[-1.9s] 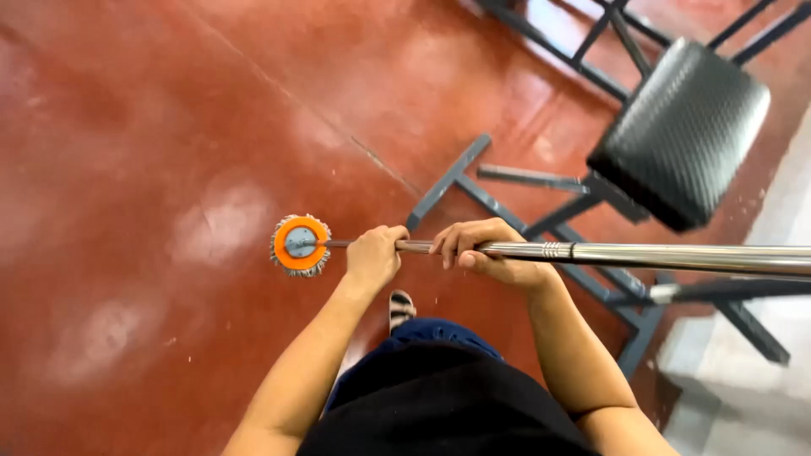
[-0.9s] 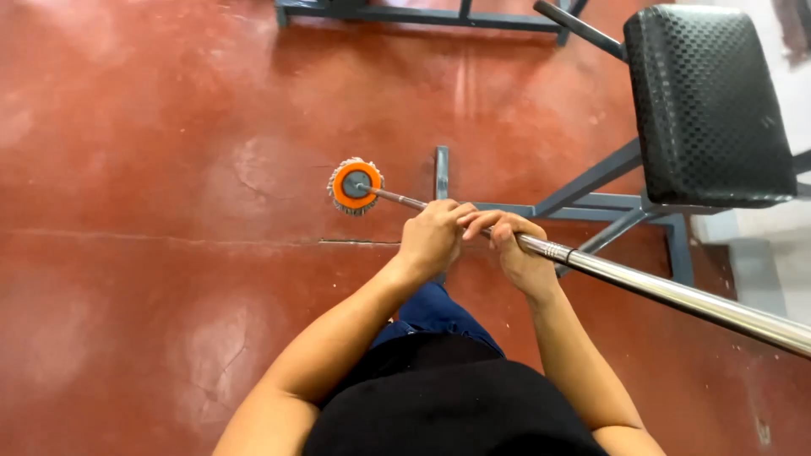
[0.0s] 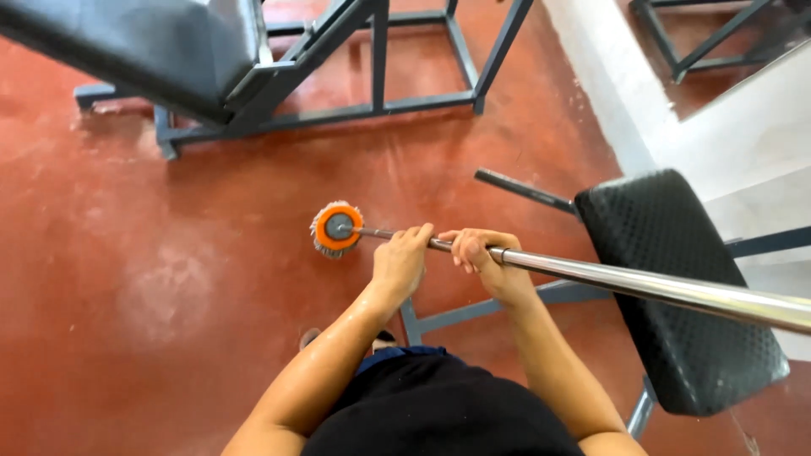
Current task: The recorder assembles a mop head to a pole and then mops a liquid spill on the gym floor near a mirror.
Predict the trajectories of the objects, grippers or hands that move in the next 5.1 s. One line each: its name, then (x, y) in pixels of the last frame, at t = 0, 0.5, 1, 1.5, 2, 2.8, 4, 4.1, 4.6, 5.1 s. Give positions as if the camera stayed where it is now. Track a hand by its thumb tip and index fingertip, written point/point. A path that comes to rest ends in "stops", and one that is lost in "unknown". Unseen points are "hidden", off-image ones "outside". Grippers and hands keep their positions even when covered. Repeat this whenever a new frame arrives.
mop with steel pole and round orange head: (437, 244) (427, 131) (467, 66) (557, 25) (580, 11) outside outside outside outside outside
left hand: (415, 256)/(427, 239) (402, 156)/(418, 131) (430, 111)/(461, 76) (512, 63)/(550, 41) (547, 29)/(566, 17) outside outside outside outside outside
right hand: (466, 238)/(476, 272) (460, 94)/(458, 121) (506, 62)/(493, 83) (583, 27)/(571, 45) (586, 14)/(586, 30) outside outside outside outside outside

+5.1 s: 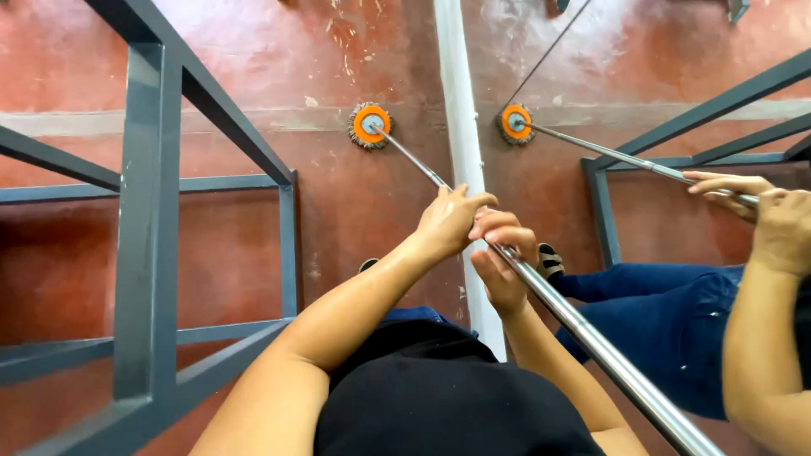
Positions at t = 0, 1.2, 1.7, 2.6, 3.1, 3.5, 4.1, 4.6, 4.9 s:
mop with steel pole and round orange head: (441, 185) outside outside outside outside outside outside outside outside
left hand: (469, 224)/(490, 208) outside outside outside outside outside outside outside outside
right hand: (468, 252)/(487, 241) outside outside outside outside outside outside outside outside

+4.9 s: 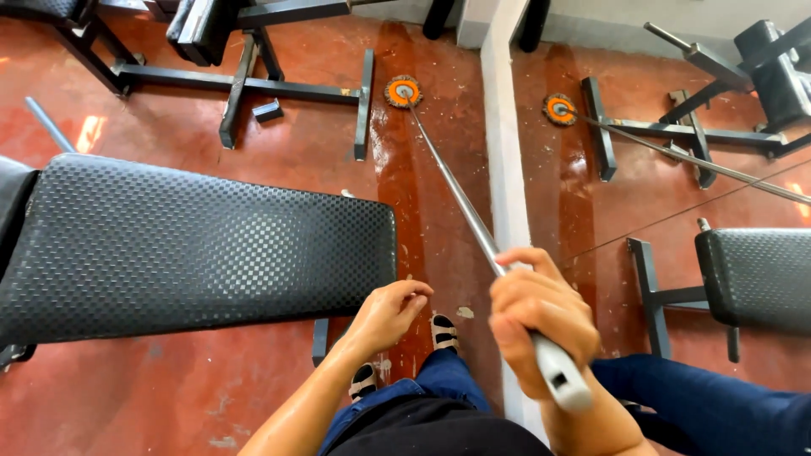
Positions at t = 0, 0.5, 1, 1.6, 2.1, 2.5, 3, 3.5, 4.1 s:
mop with steel pole and round orange head: (447, 175) (432, 93) (470, 154) (473, 127) (448, 106) (495, 179) (477, 119) (468, 128) (535, 157)
left hand: (421, 301)/(427, 297) (384, 293)/(392, 284) (423, 291)/(434, 283) (404, 277)/(412, 271) (385, 278)/(391, 272) (446, 290)/(450, 244) (420, 261)/(413, 214) (420, 283)/(424, 252) (443, 300)/(453, 281)
right hand: (492, 322)/(503, 344) (425, 151)/(438, 159) (486, 236)/(491, 249) (481, 208)/(481, 232) (436, 172)/(438, 176) (485, 324)/(497, 346) (462, 191)/(460, 202) (447, 209)/(449, 215) (582, 232)/(571, 257)

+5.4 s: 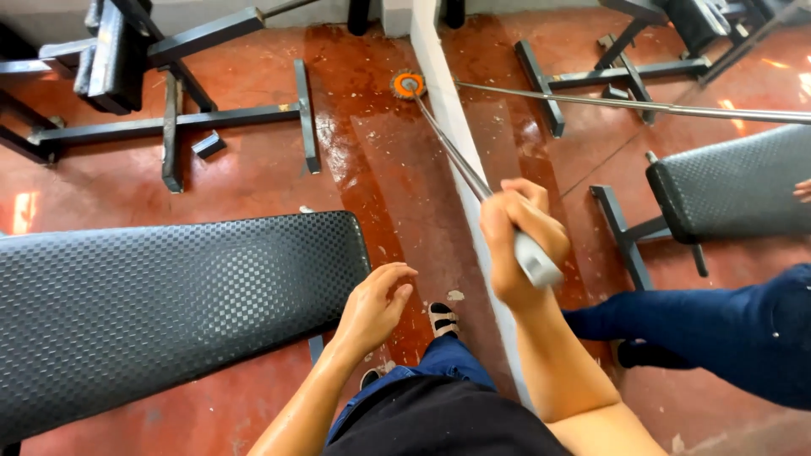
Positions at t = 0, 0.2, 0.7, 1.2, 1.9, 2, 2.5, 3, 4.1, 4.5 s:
mop with steel pole and round orange head: (451, 152) (425, 115) (416, 140) (586, 337) (567, 309) (537, 289) outside (580, 362) (525, 383) outside
left hand: (409, 291)/(417, 274) (367, 294)/(373, 276) (359, 350)/(366, 335) (517, 425)/(521, 410) outside outside outside outside (533, 385)/(515, 390) outside
right hand: (488, 200)/(492, 243) (441, 148)/(441, 172) (411, 209)/(416, 214) (605, 435)/(612, 445) (586, 382)/(584, 390) (544, 368)/(550, 371) outside (603, 437)/(607, 440) outside outside

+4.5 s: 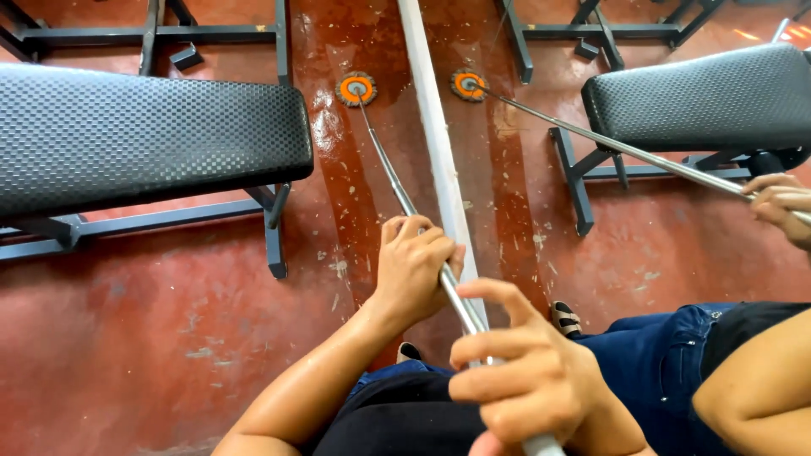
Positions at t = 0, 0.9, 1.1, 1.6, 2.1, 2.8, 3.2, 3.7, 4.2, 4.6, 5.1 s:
mop with steel pole and round orange head: (393, 180) (374, 180) (388, 165) (371, 185) (373, 208) (388, 279) (423, 328) outside outside outside (479, 426)
left hand: (466, 248)/(446, 264) (450, 232)/(441, 255) (458, 211)/(444, 228) (418, 225)/(401, 245) (421, 261)/(411, 252) (421, 312)/(418, 293) (423, 351)/(440, 328) outside outside outside outside
right hand: outside/(502, 421) (486, 402)/(509, 373) (478, 357)/(500, 348) (394, 356)/(430, 355) (407, 373)/(438, 376) outside outside outside outside outside outside

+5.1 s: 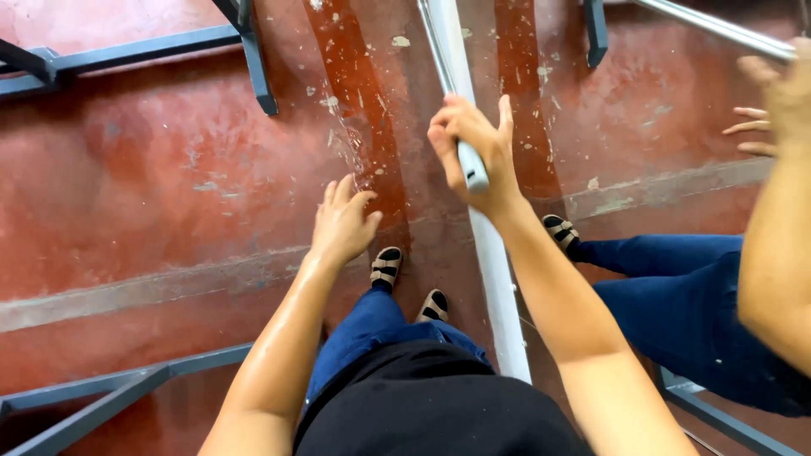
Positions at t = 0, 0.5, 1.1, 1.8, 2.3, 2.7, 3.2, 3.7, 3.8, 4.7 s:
mop with steel pole and round orange head: (438, 57) (418, 75) (533, 308) (445, 312) (340, 152) (329, 96) (397, 242) (455, 438) (438, 409) outside
left hand: (378, 218)/(372, 199) (371, 195)/(366, 165) (607, 358)/(569, 354) (544, 333)/(504, 340) (392, 173)/(374, 193) (353, 164)/(361, 122) (437, 214)/(413, 217) (473, 334)/(456, 334) (456, 343)/(439, 316) outside
right hand: (432, 127)/(446, 148) (423, 186)/(440, 195) outside outside (366, 322)/(390, 322) (374, 235)/(370, 229) outside outside outside outside

